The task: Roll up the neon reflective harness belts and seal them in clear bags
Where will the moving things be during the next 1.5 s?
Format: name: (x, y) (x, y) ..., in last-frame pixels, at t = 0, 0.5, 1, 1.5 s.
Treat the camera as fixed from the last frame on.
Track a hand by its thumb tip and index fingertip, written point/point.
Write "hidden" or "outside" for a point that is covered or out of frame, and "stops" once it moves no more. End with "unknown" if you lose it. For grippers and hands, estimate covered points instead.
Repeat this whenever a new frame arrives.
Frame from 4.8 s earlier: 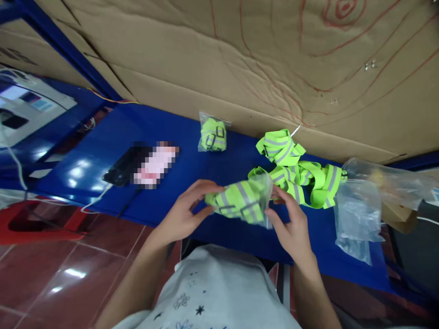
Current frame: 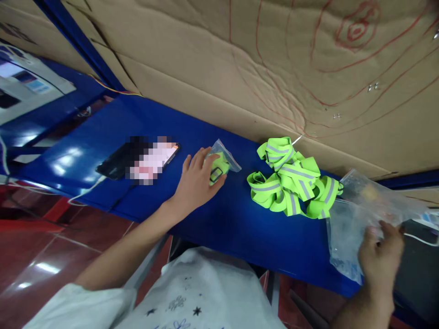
clear bag with rolled neon belt: (219, 164) (223, 190) (237, 205) (230, 213)
left hand: (220, 174)/(218, 158) (218, 201)/(231, 189) (255, 237)/(243, 216) (238, 223)/(232, 232)
right hand: (365, 234)/(378, 222) (345, 231)/(336, 224) (255, 213)/(254, 223) (241, 224)/(244, 230)

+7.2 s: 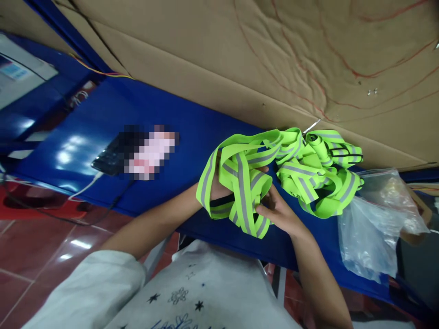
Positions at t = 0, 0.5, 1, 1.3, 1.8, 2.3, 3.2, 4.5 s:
neon reflective harness belt with black buckle: (240, 181) (226, 183) (258, 193) (257, 195) (250, 189) (250, 183) (247, 184) (230, 191)
left hand: (246, 160)/(256, 169) (228, 145)/(248, 162) (245, 176)/(254, 155) (239, 155)/(242, 147) (245, 164)/(242, 161) (272, 211)/(280, 216) (270, 206)/(272, 201) (257, 203)/(258, 196)
right hand: (254, 207)/(254, 177) (237, 219)/(242, 187) (297, 194)/(305, 181) (291, 191)/(296, 185) (274, 194)/(275, 176) (291, 192)/(285, 177) (289, 224)/(283, 215) (261, 211)/(269, 194)

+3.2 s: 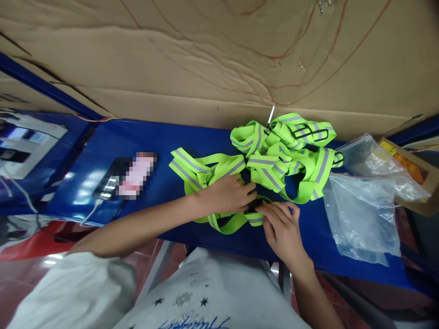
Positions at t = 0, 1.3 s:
neon reflective harness belt with black buckle: (218, 186) (203, 195)
left hand: (246, 202)/(248, 196) (230, 201)/(229, 194)
right hand: (263, 216)/(254, 209) (234, 208)/(239, 190)

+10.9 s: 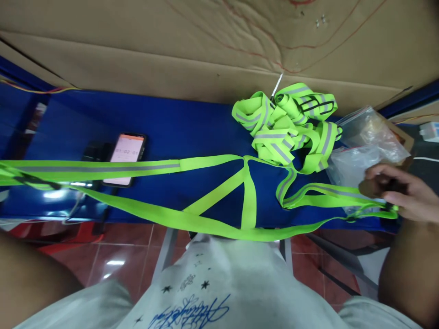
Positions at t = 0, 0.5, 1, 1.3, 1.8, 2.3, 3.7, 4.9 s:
neon reflective harness belt with black buckle: (230, 194) (229, 187) (228, 177) (232, 179) (227, 180) (230, 182) hidden (247, 137)

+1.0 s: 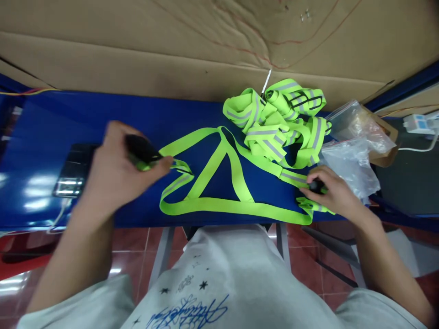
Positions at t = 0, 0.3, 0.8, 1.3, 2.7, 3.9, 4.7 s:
neon reflective harness belt with black buckle: (221, 175) (226, 177) (221, 179) (223, 180) hidden (232, 131) (249, 122)
left hand: (169, 155)/(145, 138) (215, 159)/(208, 140) (201, 168)/(198, 155) unknown
right hand: (304, 188)/(309, 182) (304, 196)/(318, 190) (316, 194)/(312, 183) (281, 206)/(274, 184) unknown

